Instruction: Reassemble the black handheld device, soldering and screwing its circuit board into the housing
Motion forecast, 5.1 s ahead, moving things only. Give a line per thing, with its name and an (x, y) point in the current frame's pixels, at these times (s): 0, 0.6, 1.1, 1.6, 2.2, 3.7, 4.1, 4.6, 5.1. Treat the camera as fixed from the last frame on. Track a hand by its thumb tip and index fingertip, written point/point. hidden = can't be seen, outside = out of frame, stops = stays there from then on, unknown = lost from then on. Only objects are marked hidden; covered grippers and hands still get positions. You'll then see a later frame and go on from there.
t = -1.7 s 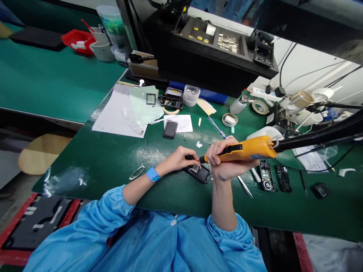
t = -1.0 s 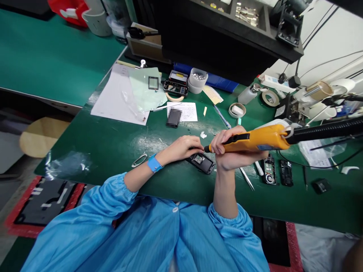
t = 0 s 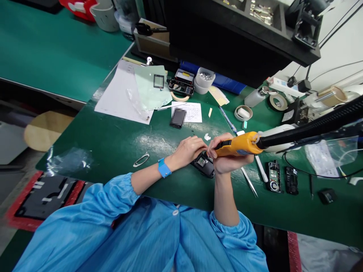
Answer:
yellow electric screwdriver: (237, 146) (235, 147) (231, 146) (257, 153) (262, 156) (268, 168) (256, 161) (254, 161) (251, 162)
left hand: (204, 147)/(205, 149) (204, 147)/(202, 150) (203, 147)/(203, 150) (201, 142)/(206, 141) (207, 150)/(203, 151) (208, 154)/(207, 155) stops
right hand: (257, 146)/(214, 148) (250, 148)/(212, 151) (253, 149)/(210, 148) (290, 161)/(229, 153) (292, 164)/(232, 155) (297, 177)/(236, 165) (284, 166)/(231, 161) (279, 165)/(229, 162) (276, 167)/(228, 164)

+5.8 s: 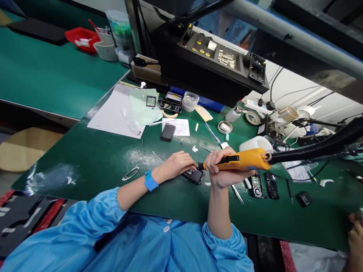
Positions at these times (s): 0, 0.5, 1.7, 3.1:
yellow electric screwdriver: (238, 161) (235, 162) (236, 167) (224, 172)
left hand: (197, 167)/(194, 167) (198, 173)/(189, 169) (197, 185)/(199, 165) (195, 178)/(192, 165)
right hand: (266, 168)/(217, 163) (263, 165)/(214, 166) (260, 175)/(214, 170) (228, 175)/(204, 177)

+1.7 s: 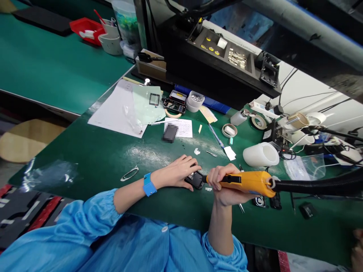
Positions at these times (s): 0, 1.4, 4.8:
yellow electric screwdriver: (243, 182) (229, 185) (206, 129)
black handheld device: (194, 180) (194, 174) (189, 172)
left hand: (197, 191)/(200, 170) (196, 183)/(193, 169) unknown
right hand: (271, 195)/(217, 181) (233, 190)/(206, 186) (224, 123)/(194, 130)

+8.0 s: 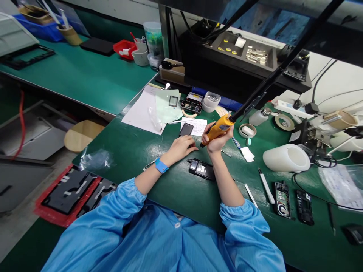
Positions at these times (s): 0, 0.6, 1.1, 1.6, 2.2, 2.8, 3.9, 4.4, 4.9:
yellow electric screwdriver: (218, 128) (220, 128) (220, 120) (217, 119) (220, 123) (223, 138) (209, 140) (206, 141) (230, 142)
left hand: (196, 148)/(194, 148) (197, 148)/(194, 149) (193, 141)/(194, 144) (193, 142)/(192, 144) (196, 145)/(195, 147) (190, 159)/(186, 159) (189, 167)/(188, 166) (191, 168)/(188, 166) (196, 160)/(194, 159)
right hand: (239, 122)/(207, 131) (244, 124)/(208, 130) (242, 116)/(210, 121) (239, 113)/(207, 121) (241, 116)/(207, 126) (241, 137)/(205, 146) (220, 137)/(194, 148) (217, 136)/(194, 151) (256, 144)/(212, 149)

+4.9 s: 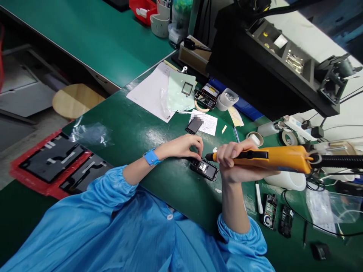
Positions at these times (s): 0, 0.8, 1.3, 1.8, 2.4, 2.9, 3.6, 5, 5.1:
yellow electric screwdriver: (262, 158) (245, 172) (222, 165) (219, 169) (260, 168) (281, 181) (269, 174) (286, 183) (286, 184)
black handheld device: (204, 168) (202, 169) (197, 166) (200, 168) (204, 170) (206, 172) (207, 170) (209, 171) (210, 172)
left hand: (201, 159)/(199, 158) (203, 158)/(200, 157) (197, 159)/(198, 160) (197, 158)/(198, 160) (207, 169)/(202, 165) (215, 175)/(209, 171) (214, 163)/(209, 163) (218, 174)/(210, 171) (220, 178)/(210, 173)
right hand: (302, 171)/(234, 158) (270, 182)/(217, 174) (242, 165)/(201, 170) (225, 164)/(198, 176) (302, 186)/(233, 169) (323, 205)/(245, 180) (294, 181)/(243, 172) (309, 189)/(250, 181) (315, 193)/(252, 184)

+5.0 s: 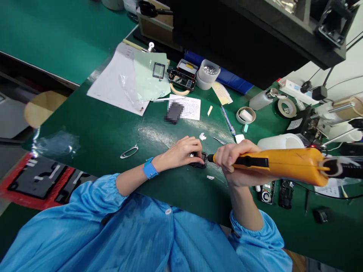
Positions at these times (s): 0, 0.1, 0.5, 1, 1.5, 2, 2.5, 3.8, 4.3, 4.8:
yellow electric screwdriver: (269, 163) (269, 164) (265, 163) (267, 165) (252, 170) (247, 170) (243, 174) (232, 155) (206, 153) (204, 161)
black handheld device: (197, 159) (197, 160) (195, 159) (193, 158) (194, 158) (194, 157) (194, 157) (190, 155) (188, 156) (187, 155)
left hand: (205, 160)/(198, 159) (207, 165)/(197, 161) (206, 161)/(197, 159) (201, 148)/(194, 149) (197, 150)/(191, 149) (197, 151)/(190, 148) (197, 150)/(190, 149) (193, 164)/(195, 154) (183, 161)/(189, 152) (182, 159)/(186, 153)
right hand: (298, 167)/(229, 166) (306, 173)/(231, 169) (306, 185)/(227, 168) (285, 170)/(226, 168) (259, 171)/(222, 175) (246, 169)/(218, 175) (239, 172)/(216, 179) (244, 158)/(202, 162) (214, 155)/(185, 164) (195, 157)/(184, 169)

